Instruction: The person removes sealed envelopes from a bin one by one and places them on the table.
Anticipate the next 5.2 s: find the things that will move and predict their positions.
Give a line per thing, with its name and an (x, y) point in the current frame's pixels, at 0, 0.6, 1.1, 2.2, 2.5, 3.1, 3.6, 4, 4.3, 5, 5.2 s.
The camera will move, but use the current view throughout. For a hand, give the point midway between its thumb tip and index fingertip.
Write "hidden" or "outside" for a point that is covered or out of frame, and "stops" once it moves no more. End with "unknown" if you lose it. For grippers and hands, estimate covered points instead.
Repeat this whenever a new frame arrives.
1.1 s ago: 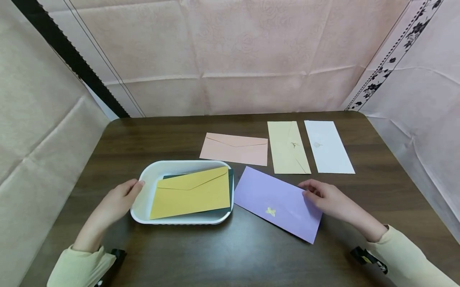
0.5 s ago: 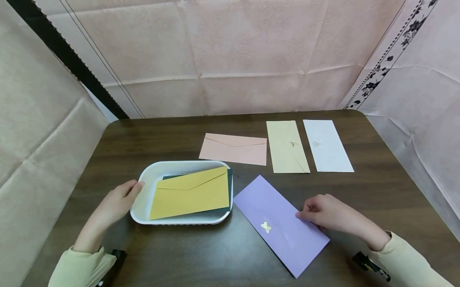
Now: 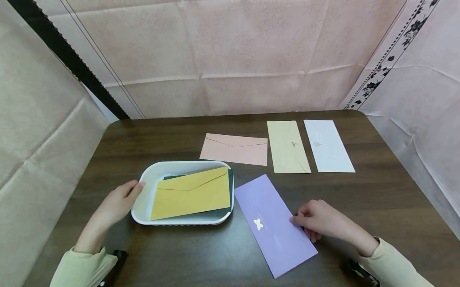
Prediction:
purple envelope with butterfly: (274, 223) (263, 218) stops
yellow envelope: (192, 194) (192, 194) (192, 194) (191, 194) (190, 193) (188, 194) (184, 195) (184, 195) (186, 192) (199, 181) (205, 178)
right hand: (295, 225) (283, 226) (278, 224) (214, 175) (207, 176) (200, 180) (196, 180) (195, 180) (196, 177) (207, 164) (214, 161)

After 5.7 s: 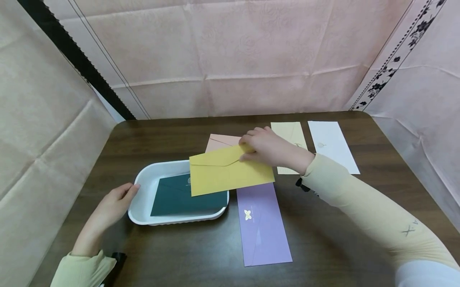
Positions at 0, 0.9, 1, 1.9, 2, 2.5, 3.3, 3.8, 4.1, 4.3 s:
yellow envelope: (231, 169) (263, 168) (269, 169) (321, 186) (325, 188) (326, 195) (328, 198) stops
right hand: (239, 153) (276, 155) (282, 157) (334, 174) (337, 176) (336, 182) (336, 187) stops

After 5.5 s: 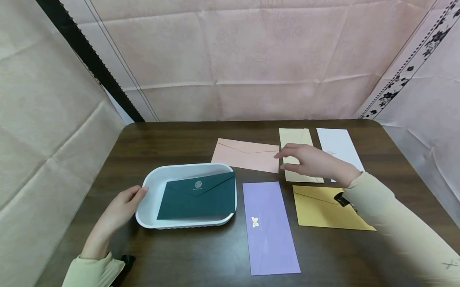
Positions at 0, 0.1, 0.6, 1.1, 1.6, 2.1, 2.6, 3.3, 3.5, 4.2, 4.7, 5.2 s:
dark green envelope: (198, 197) (198, 197) (198, 197) (197, 198) (196, 198) (197, 199) (199, 197) (208, 189) (212, 187) (226, 175) (250, 171) (273, 172)
right hand: (277, 164) (265, 166) (238, 171) (228, 178) (222, 183) (223, 185) (224, 183) (232, 172) (235, 169) (251, 159) (280, 156) (307, 159)

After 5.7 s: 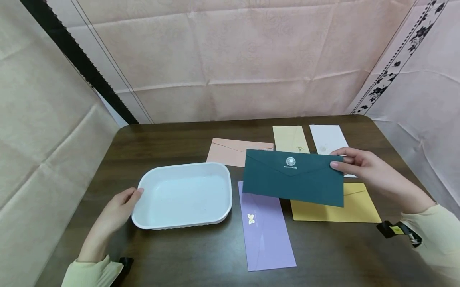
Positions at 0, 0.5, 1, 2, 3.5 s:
dark green envelope: (293, 175) (322, 198) (340, 232) (351, 255) (350, 254)
right hand: (330, 162) (359, 181) (375, 209) (385, 236) (378, 230)

